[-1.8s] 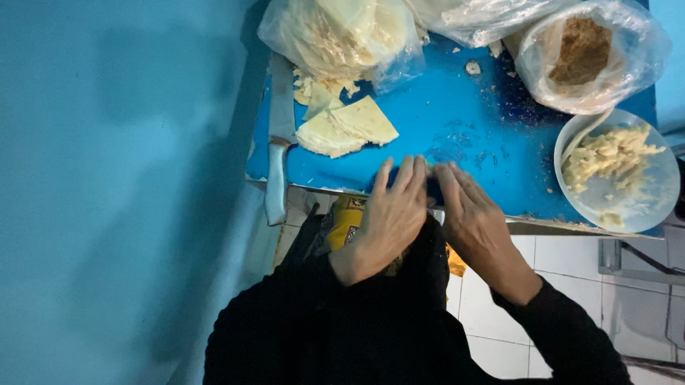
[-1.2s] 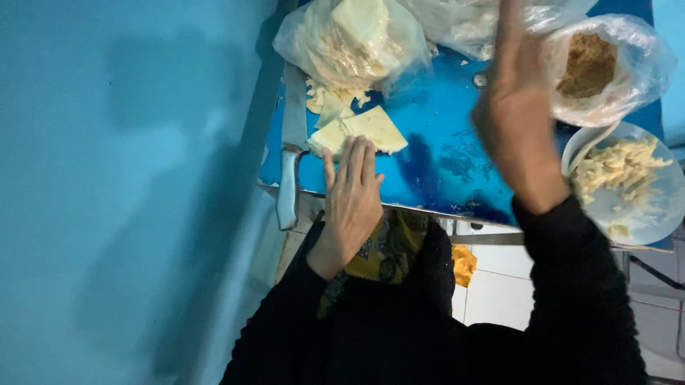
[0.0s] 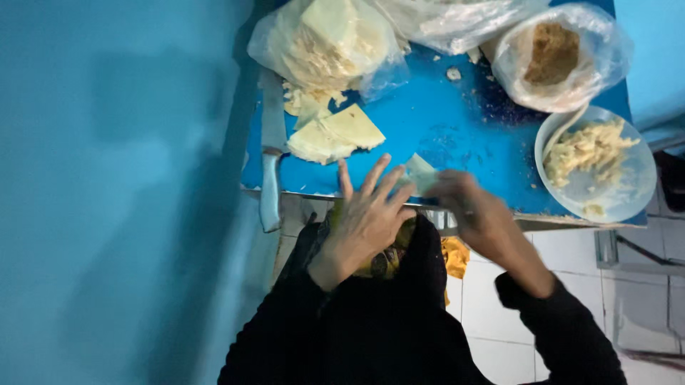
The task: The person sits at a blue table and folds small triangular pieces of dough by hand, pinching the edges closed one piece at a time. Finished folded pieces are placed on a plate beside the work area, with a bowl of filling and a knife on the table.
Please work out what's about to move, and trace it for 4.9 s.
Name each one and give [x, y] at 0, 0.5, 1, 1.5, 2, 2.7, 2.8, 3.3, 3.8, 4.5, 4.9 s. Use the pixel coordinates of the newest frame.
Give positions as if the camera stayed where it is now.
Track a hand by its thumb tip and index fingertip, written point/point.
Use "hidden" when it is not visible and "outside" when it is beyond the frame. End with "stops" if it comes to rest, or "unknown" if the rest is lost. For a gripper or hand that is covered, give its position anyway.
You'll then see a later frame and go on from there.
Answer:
triangular dough wrapper: [418, 174] [419, 180] [419, 180] [429, 180] [422, 172] [420, 146] [420, 146] [420, 146] [426, 146] [425, 144] [424, 134]
left hand: [409, 209]/[407, 182] [521, 178]/[507, 155] [561, 167]/[539, 146] [416, 217]/[418, 197] [394, 206]/[415, 185] [392, 169]/[382, 152] [395, 168]/[385, 155] [405, 164]/[398, 151] [409, 161]/[404, 155] [407, 178]/[420, 159] [416, 162]/[419, 156]
right hand: [445, 203]/[444, 184] [616, 183]/[596, 157] [622, 190]/[598, 180] [452, 190]/[425, 161] [452, 166]/[446, 153] [528, 24]/[537, 0] [525, 26]/outside [453, 129]/[464, 106] [453, 157]/[451, 139] [450, 152]/[449, 125] [435, 160]/[436, 121]

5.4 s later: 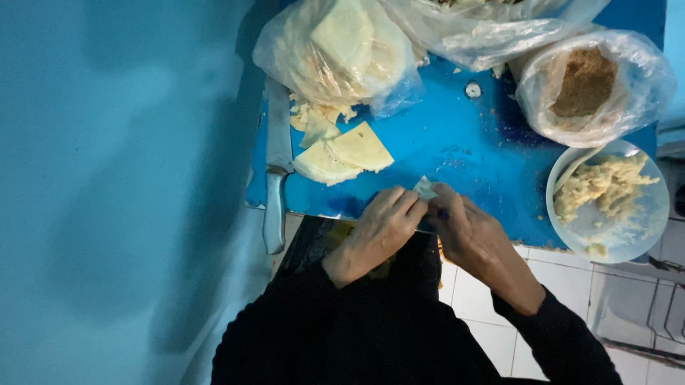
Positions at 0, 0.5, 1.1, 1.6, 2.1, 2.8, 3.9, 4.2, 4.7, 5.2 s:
triangular dough wrapper: [425, 190] [427, 189] [429, 182] [428, 183] [428, 182] [426, 174] hidden hidden hidden hidden
triangular dough wrapper: hidden hidden hidden hidden hidden hidden [363, 146] [466, 141] [431, 199] [425, 198]
left hand: [415, 215]/[420, 207] [413, 212]/[420, 199] [411, 203]/[418, 193] [414, 209]/[423, 193] [428, 227]/[421, 194] [402, 190]/[393, 148] [356, 157]/[331, 129] [357, 157]/[336, 130] [414, 228]/[414, 214] [412, 226]/[411, 213]
right hand: [436, 217]/[438, 188] [436, 214]/[442, 179] [444, 201]/[442, 171] [446, 201]/[441, 171] [447, 226]/[442, 186] [461, 207]/[440, 157] [381, 144]/[387, 106] [485, 160]/[507, 124] [459, 205]/[429, 177] [446, 193]/[436, 166]

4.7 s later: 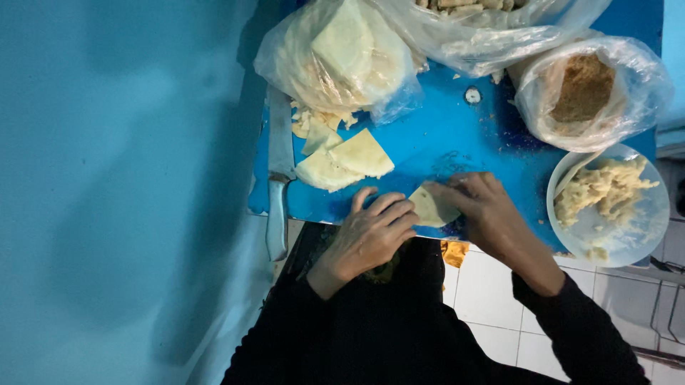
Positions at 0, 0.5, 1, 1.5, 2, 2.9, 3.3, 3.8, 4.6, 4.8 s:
left hand: [415, 235]/[415, 221] [413, 233]/[412, 220] [409, 238]/[411, 226] [400, 223]/[389, 213] [400, 219]/[393, 216] [409, 231]/[420, 218] [415, 217]/[423, 212] [423, 217]/[426, 205] [422, 218]/[418, 208] [417, 227]/[419, 218]
right hand: [460, 212]/[430, 184] [447, 200]/[437, 173] [553, 90]/[570, 69] [539, 116]/[558, 104] [444, 230]/[431, 213] [441, 219]/[444, 195] [433, 220]/[432, 184] [440, 214]/[440, 183] [446, 214]/[446, 178] [447, 221]/[437, 188]

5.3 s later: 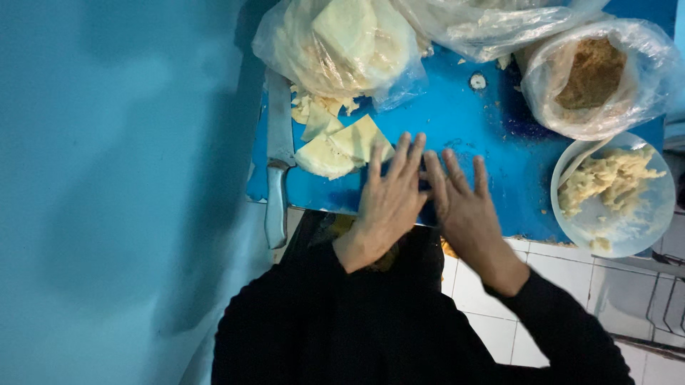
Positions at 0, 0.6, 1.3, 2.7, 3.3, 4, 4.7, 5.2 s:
triangular dough wrapper: [424, 175] outside hidden hidden hidden hidden hidden hidden
triangular dough wrapper: hidden [364, 142] [448, 105] [428, 200] [425, 201] [421, 199] [419, 199] [424, 203]
left hand: [431, 196]/[424, 155] [357, 173]/[347, 151] [358, 173]/[355, 146] [406, 207]/[405, 189] [406, 222]/[404, 207] [406, 220]/[405, 207] [405, 221]/[404, 208] [406, 227]/[414, 203]
right hand: [442, 198]/[432, 156] [487, 100]/[499, 50] [470, 105]/[493, 83] [620, 211]/[598, 200] [445, 205]/[425, 179] [448, 197]/[425, 170] [443, 204]/[412, 179] [468, 190]/[454, 171]

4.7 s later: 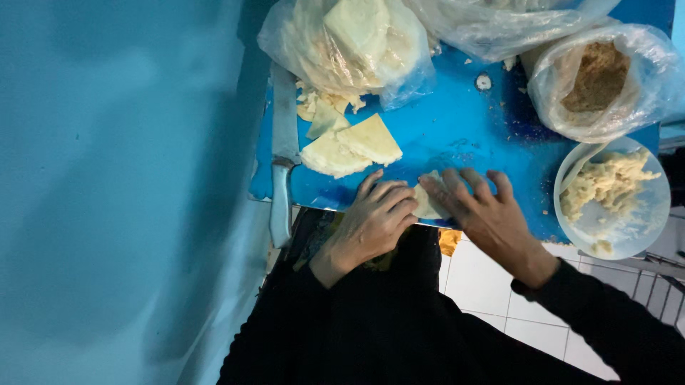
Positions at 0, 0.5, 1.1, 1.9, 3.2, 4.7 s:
left hand: [415, 220]/[414, 207] [416, 226]/[425, 202] [410, 224]/[427, 199] [406, 211]/[400, 200] [415, 217]/[418, 210] [421, 217]/[427, 208]
right hand: [453, 203]/[424, 178] [479, 189]/[465, 170] [560, 93]/[573, 72] [429, 223]/[425, 204] [444, 232]/[456, 190] [442, 220]/[450, 185]

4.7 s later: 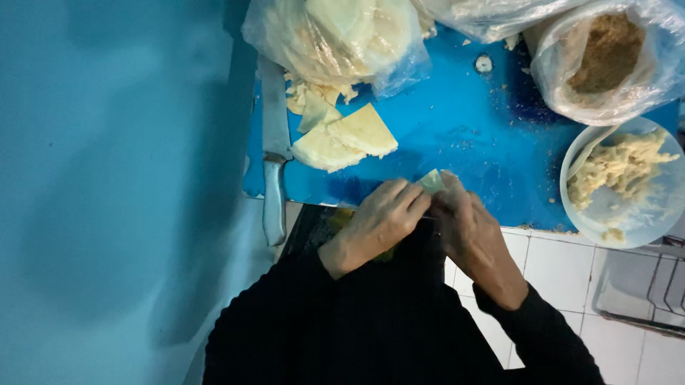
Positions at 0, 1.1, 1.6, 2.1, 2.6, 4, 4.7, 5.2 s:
triangular dough wrapper: hidden hidden hidden [363, 131] [354, 129] [451, 177] [440, 191] [440, 191]
left hand: [418, 209]/[424, 199] [418, 210]/[417, 205] [439, 192]/[434, 146] [363, 169]/[353, 147] [356, 165]/[350, 148] [438, 170]/[442, 162] [414, 203]/[421, 193] [411, 202]/[421, 191]
right hand: [441, 211]/[447, 174] [443, 207]/[442, 178] [441, 196]/[439, 156] [507, 88]/[543, 14] [373, 137]/[375, 77] [468, 178]/[486, 143] [461, 193]/[431, 164] [474, 190]/[437, 166]

